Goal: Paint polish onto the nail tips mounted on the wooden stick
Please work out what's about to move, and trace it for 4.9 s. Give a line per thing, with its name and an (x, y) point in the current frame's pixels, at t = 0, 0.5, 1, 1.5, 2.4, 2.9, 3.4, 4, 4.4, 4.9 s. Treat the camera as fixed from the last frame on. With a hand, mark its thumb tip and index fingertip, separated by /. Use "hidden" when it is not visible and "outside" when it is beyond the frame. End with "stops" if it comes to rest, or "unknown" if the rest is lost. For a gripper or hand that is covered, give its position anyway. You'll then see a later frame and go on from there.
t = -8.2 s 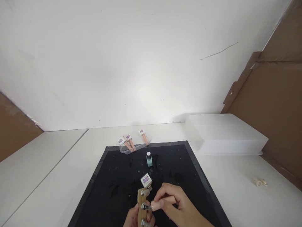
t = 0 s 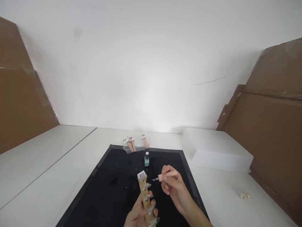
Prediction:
polish brush with pale pink handle: (167, 176) (164, 176) (164, 176) (165, 176) (163, 185) (161, 188) (161, 189) (162, 190) (162, 191) (164, 192)
left hand: (149, 207)/(148, 192) (150, 206)/(146, 194) (151, 204)/(148, 194) (153, 204)/(150, 193) (150, 204)/(149, 189) (152, 205)/(152, 190) (152, 206)/(152, 189) (152, 204)/(151, 188) (150, 202)/(149, 187) (147, 198)/(148, 187)
right hand: (162, 176)/(164, 176) (161, 174)/(162, 175) (162, 174)/(163, 177) (162, 175)/(163, 178) (159, 182)/(160, 185) (155, 187)/(159, 190) (154, 190)/(159, 192) (156, 192)/(159, 193) (158, 194)/(160, 193) (160, 195)/(163, 194)

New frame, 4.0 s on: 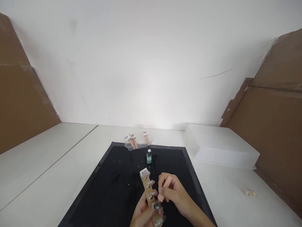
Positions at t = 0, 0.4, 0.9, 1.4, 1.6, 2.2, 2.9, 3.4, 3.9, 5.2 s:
left hand: (154, 203)/(154, 187) (152, 200)/(151, 185) (149, 196)/(150, 185) (147, 193)/(151, 185) (148, 192)/(151, 184) (148, 192)/(151, 184) (147, 192)/(150, 186) (146, 191)/(149, 181) stops
right hand: (159, 191)/(162, 192) (161, 193)/(163, 192) (163, 194)/(165, 194) (162, 191)/(164, 193) (160, 192)/(162, 192) (161, 195)/(164, 195) (159, 193)/(162, 195) (164, 195)/(166, 197) (159, 193)/(162, 196) (165, 195)/(167, 197)

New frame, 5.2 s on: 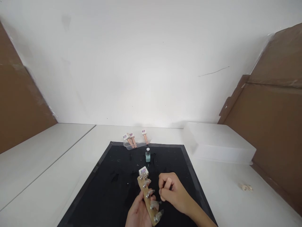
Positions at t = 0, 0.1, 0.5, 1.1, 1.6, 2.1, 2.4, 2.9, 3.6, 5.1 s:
right hand: (164, 193)/(166, 195) (163, 191)/(165, 193) (156, 187)/(159, 189) (159, 188)/(162, 191) (161, 188)/(164, 191) (157, 183)/(162, 188) (155, 183)/(160, 189) (159, 186)/(163, 191) (156, 180)/(162, 188) (156, 180)/(160, 188)

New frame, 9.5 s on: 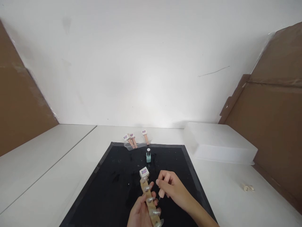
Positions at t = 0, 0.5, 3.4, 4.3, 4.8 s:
wooden stick with nail tips: (150, 202) (150, 203) hidden (153, 196) (153, 196)
right hand: (156, 180)/(160, 187) (155, 180)/(160, 188) (155, 180)/(160, 187) (155, 187)/(161, 193) (157, 183)/(163, 189)

